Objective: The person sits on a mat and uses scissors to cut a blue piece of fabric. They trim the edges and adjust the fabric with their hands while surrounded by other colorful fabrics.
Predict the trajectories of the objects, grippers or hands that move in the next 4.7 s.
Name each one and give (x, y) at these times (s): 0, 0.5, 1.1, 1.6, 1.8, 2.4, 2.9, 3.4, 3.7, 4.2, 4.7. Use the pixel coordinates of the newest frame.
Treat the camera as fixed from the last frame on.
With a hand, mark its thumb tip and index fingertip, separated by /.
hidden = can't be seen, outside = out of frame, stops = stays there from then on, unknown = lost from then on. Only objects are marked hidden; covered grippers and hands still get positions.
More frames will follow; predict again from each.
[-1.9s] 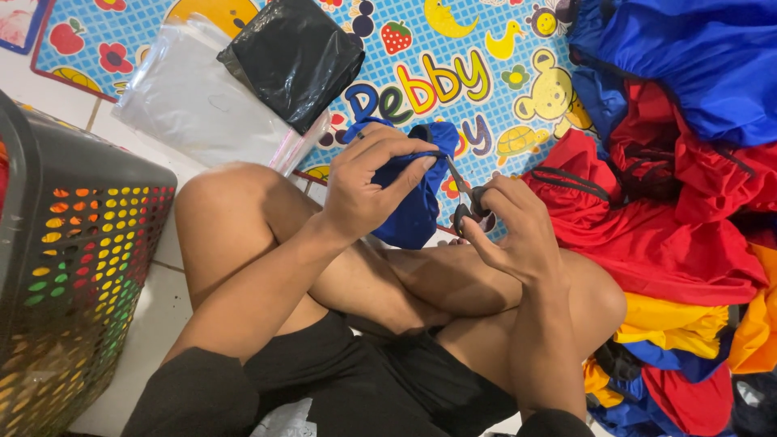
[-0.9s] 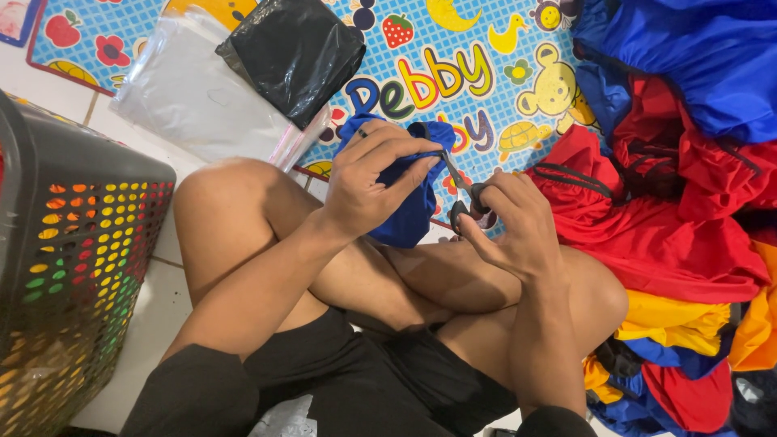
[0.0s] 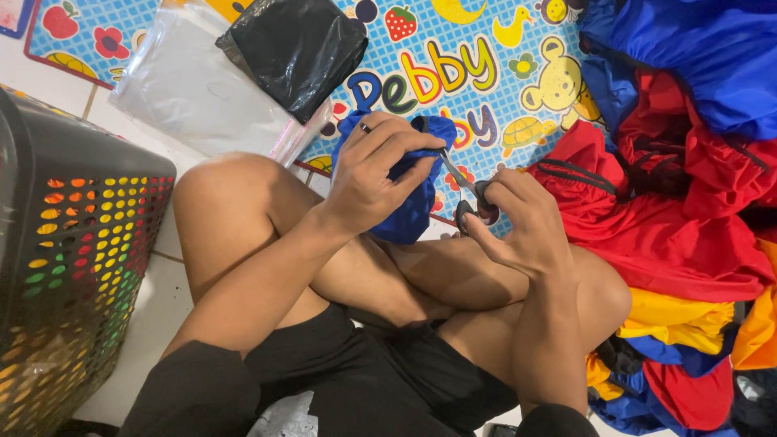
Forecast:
blue fabric cover with black elastic edge: (407, 197) (413, 197) (439, 209) (442, 211) (443, 209) (434, 210) (430, 217) (447, 207) (447, 204) (433, 205) (441, 189)
black-handled scissors: (466, 191) (520, 178) (523, 142) (531, 154) (530, 150) (551, 148) (499, 155) (554, 156) (535, 159) (495, 154) (576, 155)
left hand: (433, 147)/(442, 144) (439, 145)/(440, 136) (460, 193)/(455, 155) (444, 170)/(440, 131) (444, 169)/(439, 145) (426, 143)/(409, 137) (460, 163)/(456, 177) (444, 146)/(420, 163) (448, 155)/(426, 172) (450, 155)/(431, 166) (409, 122)/(391, 145)
right hand: (461, 210)/(491, 217) (500, 188)/(484, 194) (469, 190)/(503, 161) (494, 186)/(531, 162) (498, 185)/(534, 162) (515, 179)/(546, 157) (472, 181)/(496, 164) (518, 177)/(550, 164) (501, 181)/(533, 171) (465, 183)/(489, 160) (546, 176)/(578, 169)

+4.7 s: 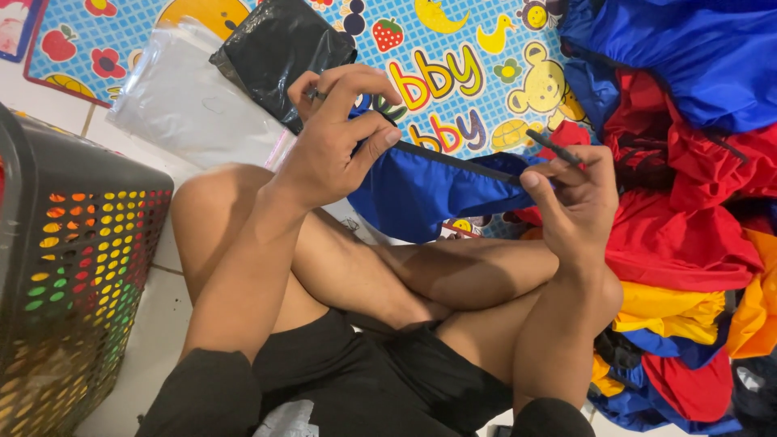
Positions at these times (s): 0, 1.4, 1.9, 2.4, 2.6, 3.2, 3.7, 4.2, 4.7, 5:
blue fabric cover with black elastic edge: (431, 188) (430, 199) (432, 197) (416, 212) (431, 209) (448, 203) (436, 211) (421, 217) (427, 211) (448, 203)
black-handled scissors: (559, 151) (548, 156) (568, 162) (463, 160) (506, 157) (591, 157) (535, 165) (478, 167) (508, 162) (581, 162)
left hand: (396, 125)/(381, 147) (401, 134)/(380, 153) (389, 132)/(372, 148) (437, 176)/(418, 178) (423, 158)/(401, 168) (399, 147)/(389, 163) (420, 160)/(397, 166) (444, 183)/(439, 177) (423, 156)/(396, 160) (409, 139)/(392, 154)
right hand: (532, 172)/(562, 164) (519, 182)/(553, 170) (539, 187)/(576, 171) (443, 188)/(463, 167) (478, 186)/(503, 161) (559, 183)/(602, 178) (505, 189)/(540, 170) (456, 191)/(479, 176) (484, 192)/(510, 170) (549, 181)/(584, 178)

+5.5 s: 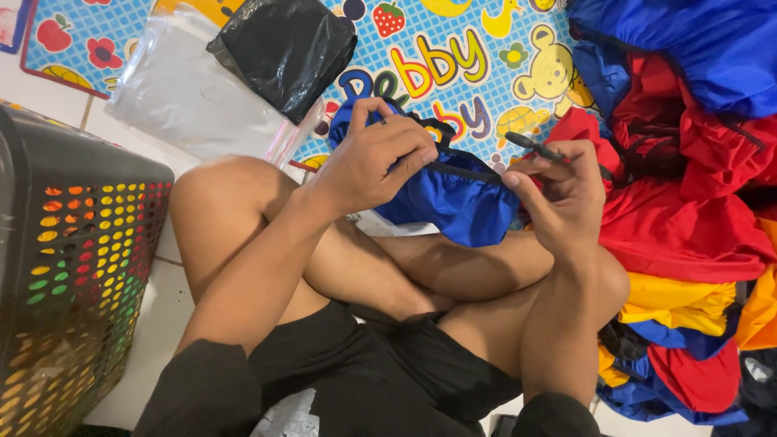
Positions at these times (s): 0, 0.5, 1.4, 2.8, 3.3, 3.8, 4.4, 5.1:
blue fabric cover with black elastic edge: (439, 194) (426, 194) (447, 181) (449, 180) (428, 181) (432, 179) (449, 178) (435, 188)
black-handled scissors: (540, 149) (475, 153) (581, 158) (580, 145) (487, 149) (498, 136) (591, 142) (497, 151)
left hand: (437, 152)/(428, 164) (434, 150)/(416, 163) (391, 129)/(377, 138) (399, 128)/(391, 137) (416, 134)/(426, 133) (410, 132)/(392, 140) (382, 127)/(362, 145) (410, 140)/(394, 151)
right hand: (508, 175)/(544, 161) (465, 169)/(476, 161) (553, 187)/(593, 173) (542, 169)/(582, 157) (464, 173)/(488, 158) (477, 161)/(501, 143) (563, 167)/(603, 160) (474, 174)/(501, 158)

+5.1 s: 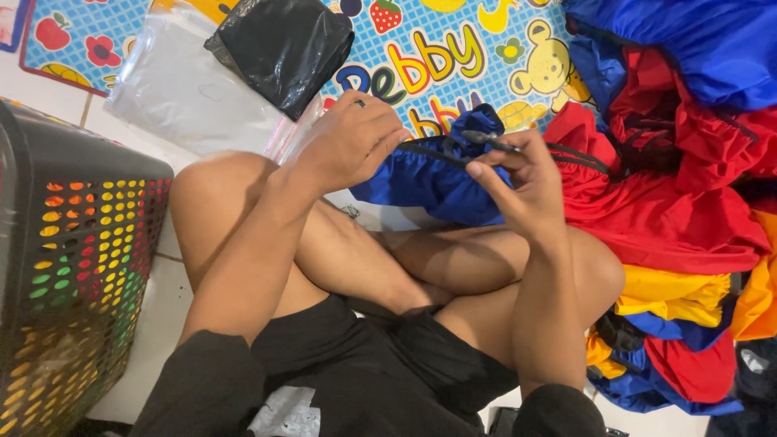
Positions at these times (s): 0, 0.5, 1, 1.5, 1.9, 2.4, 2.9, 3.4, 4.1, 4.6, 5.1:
blue fabric cover with black elastic edge: (435, 180) (438, 183) (453, 181) (432, 183) (431, 183) (399, 185) (400, 188) (419, 181) (451, 180) (430, 195) (425, 193)
black-handled scissors: (495, 143) (489, 139) (562, 141) (485, 147) (487, 125) (462, 121) (456, 131) (487, 125) (579, 136) (489, 143) (490, 143)
left hand: (409, 132)/(394, 144) (428, 149)/(415, 157) (405, 137)/(388, 148) (423, 148)/(414, 147) (431, 149)/(419, 162) (406, 140)/(392, 159) (398, 135)/(404, 147) (404, 130)/(408, 148) (383, 134)/(374, 149) (417, 153)/(433, 155) (431, 148)/(412, 161)
right hand: (473, 166)/(499, 149) (469, 164)/(490, 143) (536, 166)/(573, 152) (462, 170)/(484, 151) (464, 142)/(482, 132) (433, 174)/(463, 136) (426, 170)/(455, 135) (457, 158)/(489, 133) (540, 165)/(588, 164) (454, 175)/(486, 153) (459, 179)/(490, 151)

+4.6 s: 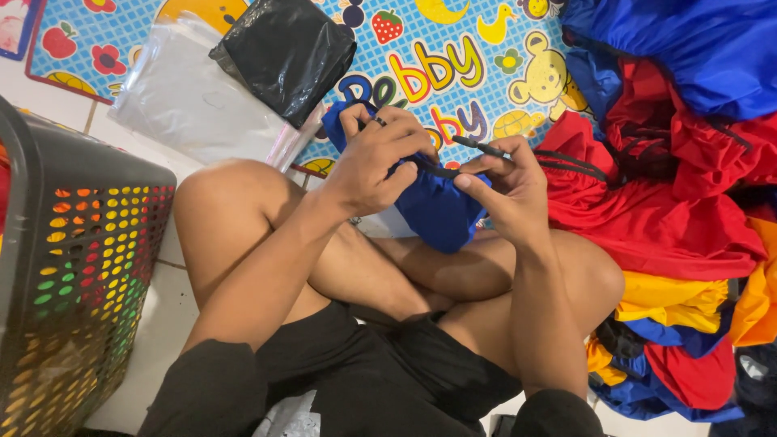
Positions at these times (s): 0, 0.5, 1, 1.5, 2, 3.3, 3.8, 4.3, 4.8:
blue fabric cover with black elastic edge: (431, 200) (426, 197) (440, 199) (440, 209) (443, 209) (421, 209) (417, 196) (409, 199) (403, 198)
black-handled scissors: (488, 149) (490, 149) (550, 151) (540, 151) (533, 154) (493, 159) (533, 154) (483, 198) (463, 195)
left hand: (418, 158)/(434, 160) (432, 153)/(413, 166) (422, 157)/(414, 166) (444, 190)/(445, 205) (449, 195)/(452, 186) (447, 188)/(441, 170) (441, 176)/(438, 159) (433, 172)/(432, 161) (432, 173)/(433, 166)
right hand: (454, 181)/(485, 158) (459, 184)/(489, 156) (519, 186)/(557, 168) (508, 183)/(543, 162) (512, 187)/(542, 164) (476, 204)/(493, 173) (492, 169)/(502, 157) (460, 233)/(491, 209) (458, 216)/(487, 207)

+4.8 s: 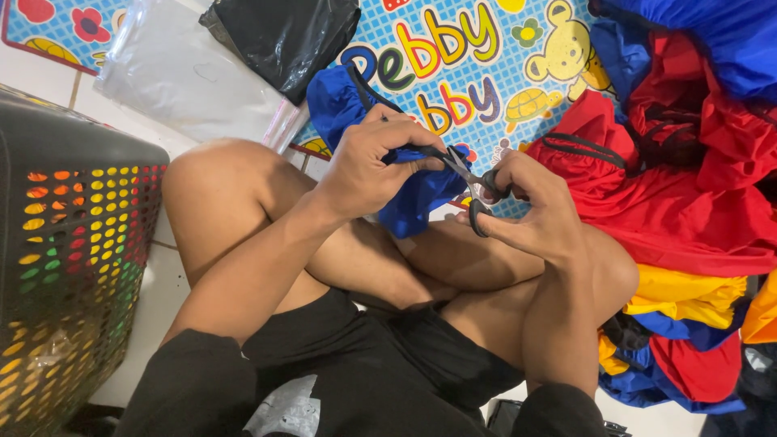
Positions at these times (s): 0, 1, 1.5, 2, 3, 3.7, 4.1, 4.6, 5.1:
black-handled scissors: (475, 185) (493, 174) (484, 174) (487, 170) (477, 163) (481, 169) (477, 168) (496, 165) (476, 171)
left hand: (443, 161)/(444, 154) (436, 147)/(435, 141) (429, 141)/(432, 144) (431, 147)/(434, 147) (433, 133)/(431, 139) (436, 130)/(436, 136) (435, 135)/(435, 140) (436, 135)/(437, 143) (430, 131)/(436, 133)
right hand: (469, 207)/(500, 198) (476, 197)/(513, 192) (470, 199)/(506, 186) (477, 194)/(515, 184) (461, 184)/(505, 180) (466, 195)/(507, 194) (463, 194)/(503, 193) (473, 188)/(512, 189) (464, 197)/(501, 194)

